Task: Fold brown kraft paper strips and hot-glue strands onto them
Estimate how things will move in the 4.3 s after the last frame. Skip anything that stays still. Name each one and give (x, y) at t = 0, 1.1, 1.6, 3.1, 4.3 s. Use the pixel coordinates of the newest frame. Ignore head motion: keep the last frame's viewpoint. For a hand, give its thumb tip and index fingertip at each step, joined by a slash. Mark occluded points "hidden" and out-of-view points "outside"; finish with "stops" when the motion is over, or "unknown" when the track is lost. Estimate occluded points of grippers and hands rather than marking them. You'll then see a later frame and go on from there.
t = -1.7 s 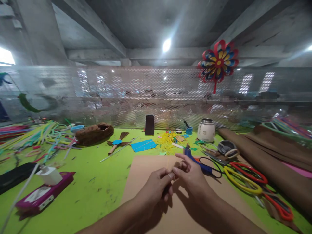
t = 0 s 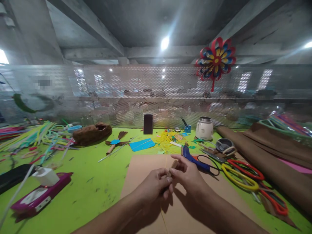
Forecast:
folded brown kraft paper strip: (171, 174) (171, 191) (156, 162) (163, 173) (160, 170)
left hand: (176, 178)/(173, 183) (175, 176)/(177, 183) (156, 154)/(159, 157) (163, 162)/(163, 168) (158, 162)/(163, 168)

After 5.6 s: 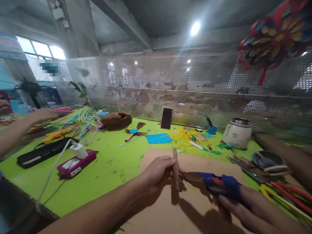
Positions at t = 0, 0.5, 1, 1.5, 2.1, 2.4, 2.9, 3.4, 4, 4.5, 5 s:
folded brown kraft paper strip: (176, 170) (178, 172) (179, 174) (177, 174) (178, 174) (178, 175) (179, 175) (179, 176) stops
blue hot glue gun: hidden (218, 183) (219, 181) (219, 181) (218, 182) (218, 181) (219, 183) (220, 183) (219, 187) (220, 190) (220, 182)
left hand: (177, 160)/(178, 167) (181, 164)/(179, 169) (181, 166)/(182, 171) (181, 166)/(180, 171) (180, 166)/(180, 171) (181, 167)/(182, 172) (181, 168)/(182, 173) (182, 169)/(181, 174) (183, 170)/(179, 175) (183, 170)/(180, 176) (183, 170)/(182, 177)

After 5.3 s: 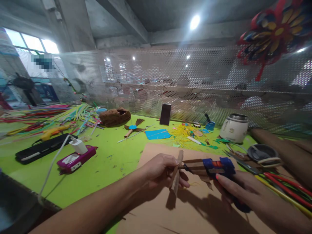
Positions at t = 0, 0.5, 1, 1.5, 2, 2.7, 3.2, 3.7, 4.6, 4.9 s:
blue hot glue gun: (217, 168) (215, 171) (213, 176) (214, 179) (216, 171) (213, 180) (217, 173) (220, 168) (217, 173) (222, 164)
left hand: (180, 165)/(183, 171) (180, 164)/(183, 171) (182, 163)/(174, 168) (180, 162)/(180, 168) (180, 162)/(178, 167) (180, 162)/(178, 169) (181, 165)/(177, 169) (180, 165)/(183, 172) (182, 164)/(177, 169) (182, 164)/(180, 170)
right hand: (216, 178)/(226, 200) (214, 177)/(225, 199) (212, 184)/(226, 210) (214, 188)/(226, 211) (216, 179)/(223, 203) (214, 190)/(206, 194) (218, 182)/(222, 201) (219, 177)/(228, 198) (218, 182)/(223, 200) (222, 172)/(229, 194)

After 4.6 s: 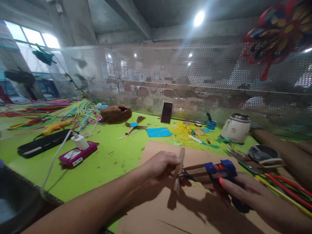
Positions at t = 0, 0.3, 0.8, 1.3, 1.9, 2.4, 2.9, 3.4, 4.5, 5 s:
folded brown kraft paper strip: (179, 169) (179, 170) (180, 168) (180, 165) (177, 159) (178, 158) (178, 159) (178, 157) (180, 164) (179, 163)
blue hot glue gun: (219, 172) (224, 162) (233, 150) (212, 162) (216, 166) stops
left hand: (184, 162)/(179, 166) (183, 162)/(181, 167) (184, 159)/(181, 164) (182, 155)/(181, 161) (182, 156)/(182, 158) (179, 153)/(183, 158) (179, 152)/(182, 159) (181, 157)/(180, 157) (185, 161)/(183, 161) (184, 160)/(181, 161)
right hand: (220, 180)/(224, 198) (224, 171)/(230, 193) (227, 155)/(226, 161) (220, 169)/(213, 159) (177, 173)/(176, 171) (178, 172)/(182, 179) (178, 172)/(181, 179) (181, 171)/(180, 174) (180, 171)/(180, 176) (180, 176)/(180, 177)

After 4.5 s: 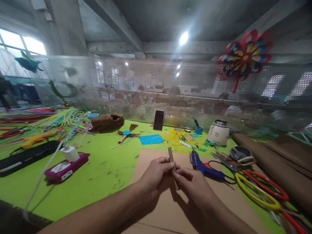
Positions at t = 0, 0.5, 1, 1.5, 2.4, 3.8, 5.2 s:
folded brown kraft paper strip: (173, 168) (172, 167) (173, 167) (175, 167) (171, 167) (166, 169) (169, 169)
left hand: (177, 165)/(176, 165) (176, 164)/(174, 165) (179, 167)/(173, 165) (180, 169)/(178, 165) (172, 164)/(173, 165) (169, 161)/(174, 165) (172, 162)/(178, 167)
right hand: (173, 174)/(173, 179) (174, 179)/(173, 180) (174, 179)/(173, 182) (176, 180)/(173, 178) (175, 188)/(168, 180) (185, 193)/(177, 183) (197, 159)/(201, 178)

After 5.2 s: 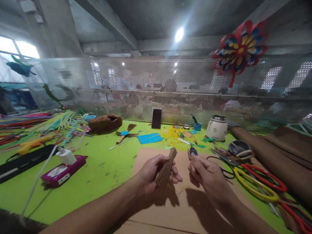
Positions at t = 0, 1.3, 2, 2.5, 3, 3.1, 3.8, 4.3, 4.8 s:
folded brown kraft paper strip: (166, 168) (164, 165) (165, 166) (169, 170) (168, 171) (167, 174) (165, 180) (164, 183) (168, 180)
left hand: (169, 160)/(175, 165) (166, 156)/(171, 160) (167, 158)/(173, 162) (173, 161)/(177, 164) (172, 164)/(177, 169) (172, 165)/(176, 172) (171, 157)/(176, 170) (168, 154)/(172, 176) (168, 154)/(176, 175)
right hand: (192, 156)/(197, 175) (187, 160)/(188, 165) (189, 156)/(193, 165) (184, 173)/(176, 156) (184, 175)/(177, 155) (181, 176)/(173, 157) (175, 185)/(168, 166) (175, 188)/(167, 168) (181, 178)/(171, 164)

